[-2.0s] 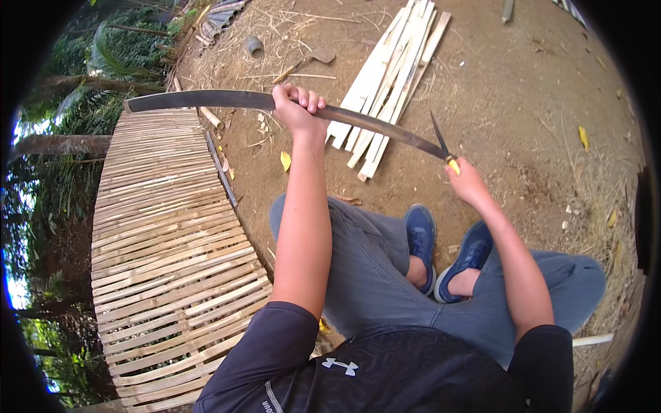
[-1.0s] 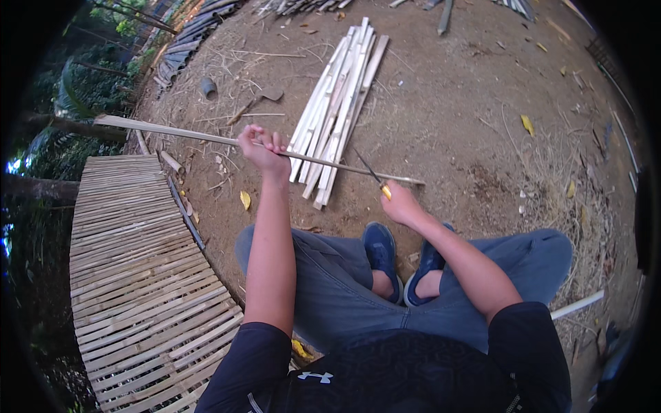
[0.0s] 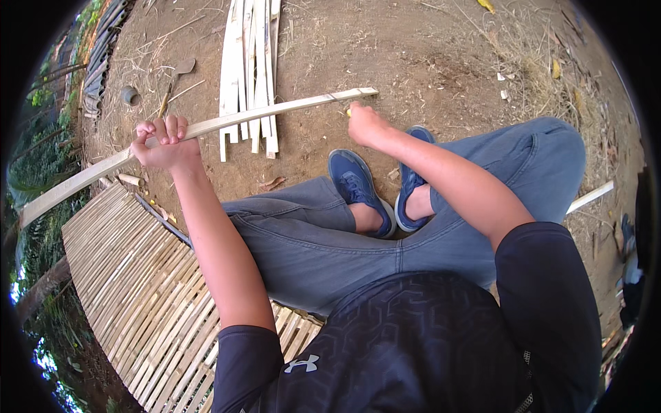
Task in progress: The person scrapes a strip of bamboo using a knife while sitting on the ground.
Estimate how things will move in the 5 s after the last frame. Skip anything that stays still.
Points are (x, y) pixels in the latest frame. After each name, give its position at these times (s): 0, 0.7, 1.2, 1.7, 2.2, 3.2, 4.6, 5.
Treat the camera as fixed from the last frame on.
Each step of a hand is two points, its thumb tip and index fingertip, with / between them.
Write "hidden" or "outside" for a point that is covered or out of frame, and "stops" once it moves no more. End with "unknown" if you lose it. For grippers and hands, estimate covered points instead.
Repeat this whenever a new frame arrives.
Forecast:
yellow-handled knife: (345, 106) (343, 108) (348, 105) (373, 99) (389, 107) (388, 107) (360, 91) (367, 92)
left hand: (145, 133)/(153, 134) (143, 135)/(151, 137) (144, 133)/(153, 132) (146, 133)/(152, 133) (144, 129)/(152, 129) (144, 131)/(152, 130) (143, 120)/(157, 134) (141, 116)/(155, 133)
right hand: (359, 121)/(358, 113) (359, 127)/(360, 116) (367, 122)/(365, 115) (385, 115)/(385, 105) (392, 125)/(393, 118) (391, 123)/(394, 116) (367, 107)/(375, 106) (374, 107)/(380, 106)

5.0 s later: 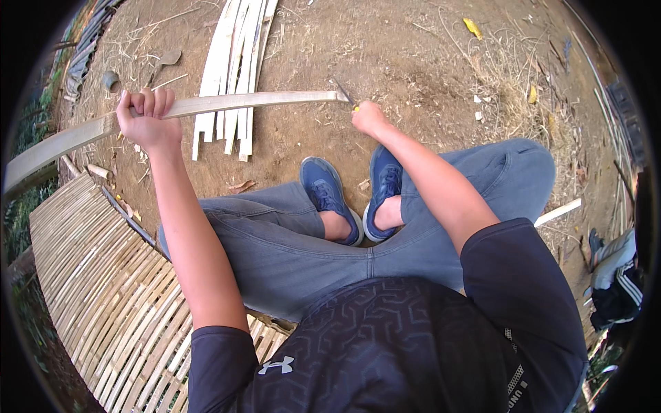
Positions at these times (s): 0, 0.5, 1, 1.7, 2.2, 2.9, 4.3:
yellow-handled knife: (348, 99) (339, 98) (354, 102) (348, 94) (342, 93) (326, 101) (289, 101)
right hand: (353, 115)/(358, 114) (345, 112)/(350, 113) (355, 109)/(361, 109) (357, 105)/(363, 105) (352, 102)/(358, 104) (339, 112)/(343, 114) (313, 115)/(316, 118)

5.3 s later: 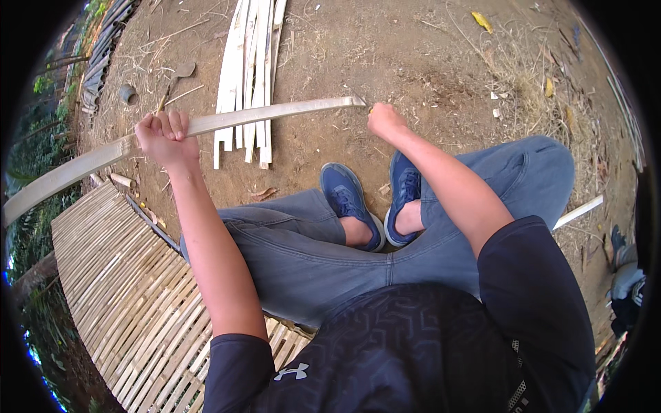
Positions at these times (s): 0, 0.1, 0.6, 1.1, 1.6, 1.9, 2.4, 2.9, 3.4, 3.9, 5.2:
long bamboo strip: (196, 125) (197, 126) (176, 123) (177, 139) (199, 122) (203, 122) (204, 120) (202, 120) (203, 120) (202, 119) (174, 136)
yellow-handled knife: (366, 104) (341, 106) (304, 85) (301, 88) (276, 94) (292, 101) (295, 92) (316, 84) (296, 91) (299, 93) (306, 89)
left hand: (148, 113)/(156, 134) (148, 116)/(156, 136) (120, 131)/(151, 115) (127, 139)/(139, 144) (151, 124)/(164, 130) (154, 127)/(165, 134) (153, 127)/(163, 133) (154, 128)/(163, 132) (154, 126)/(162, 131) (155, 124)/(162, 127) (160, 124)/(170, 125)
right hand: (368, 116)/(371, 117) (348, 119)/(353, 120) (315, 97)/(320, 100) (313, 98)/(321, 101) (299, 106)/(307, 107) (307, 107)/(317, 109) (319, 105)/(327, 110) (325, 100)/(329, 99) (313, 106)/(319, 105) (316, 103)/(322, 103) (314, 98)/(329, 101)

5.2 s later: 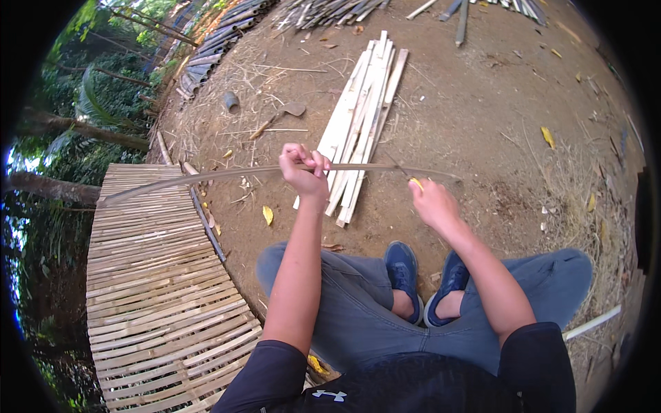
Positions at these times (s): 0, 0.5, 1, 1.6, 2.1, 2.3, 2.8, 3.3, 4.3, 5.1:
long bamboo strip: (299, 167) (329, 167) (329, 168) (327, 171) (330, 169) (331, 168) (332, 168) (333, 167) stops
yellow-handled knife: (407, 174) (416, 175) (404, 173) (388, 177) (399, 176) (397, 176) (403, 176) (416, 175) (420, 175) (413, 174)
right hand: (412, 184)/(420, 190) (417, 182)/(423, 191) (408, 187)/(413, 185) (405, 188)/(409, 187) (412, 186)/(417, 188) (410, 189)/(415, 189) (418, 184)/(424, 193) (420, 187)/(425, 196) (416, 189)/(421, 196) (429, 187)/(434, 197)

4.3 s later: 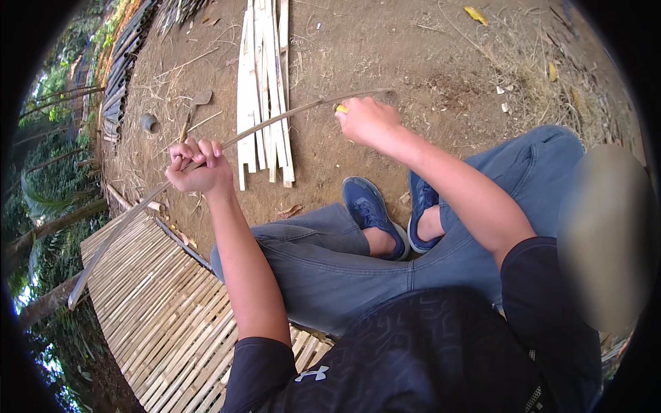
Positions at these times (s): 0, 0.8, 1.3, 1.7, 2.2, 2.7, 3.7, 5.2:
yellow-handled knife: (332, 104) (325, 106) (327, 106) (324, 110) (330, 110) (330, 112) (339, 105) (323, 116)
left hand: (177, 160)/(189, 159) (177, 156)/(189, 154) (178, 155)/(189, 156) (179, 155)/(190, 157) (181, 154)/(188, 158) (182, 157)/(188, 160) (182, 158)/(186, 159) (164, 153)/(185, 151)
right hand: (333, 121)/(343, 125) (348, 112)/(360, 120) (336, 119)/(346, 120) (344, 118)/(355, 121) (346, 118)/(354, 117) (348, 118)/(357, 119) (358, 113)/(364, 113) (341, 127)/(345, 120)

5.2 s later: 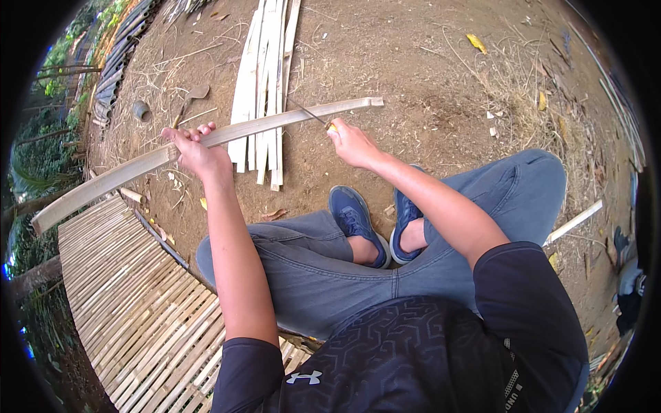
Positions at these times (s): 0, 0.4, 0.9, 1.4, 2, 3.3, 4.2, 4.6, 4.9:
long bamboo strip: (217, 136) (225, 144) (225, 148) (224, 149) (223, 142) (181, 150) (212, 151) (210, 160) (208, 166)
yellow-handled knife: (322, 121) (355, 118) (327, 123) (339, 119) (403, 112) (385, 92) (263, 133) (260, 139) (271, 127)
left hand: (163, 135)/(185, 136) (178, 141)/(189, 146) (182, 146)/(189, 150) (180, 144)/(189, 148) (174, 136)/(190, 144) (78, 214)/(97, 183) (121, 198)/(133, 193) (131, 206)/(144, 198) (131, 209)/(144, 200)
right hand: (339, 134)/(342, 128) (355, 137)/(356, 129) (349, 138)/(353, 132) (351, 128)/(354, 124) (401, 114)/(406, 115) (387, 107)/(393, 115) (273, 153)/(286, 143) (278, 155)/(281, 148) (294, 149)/(291, 138)

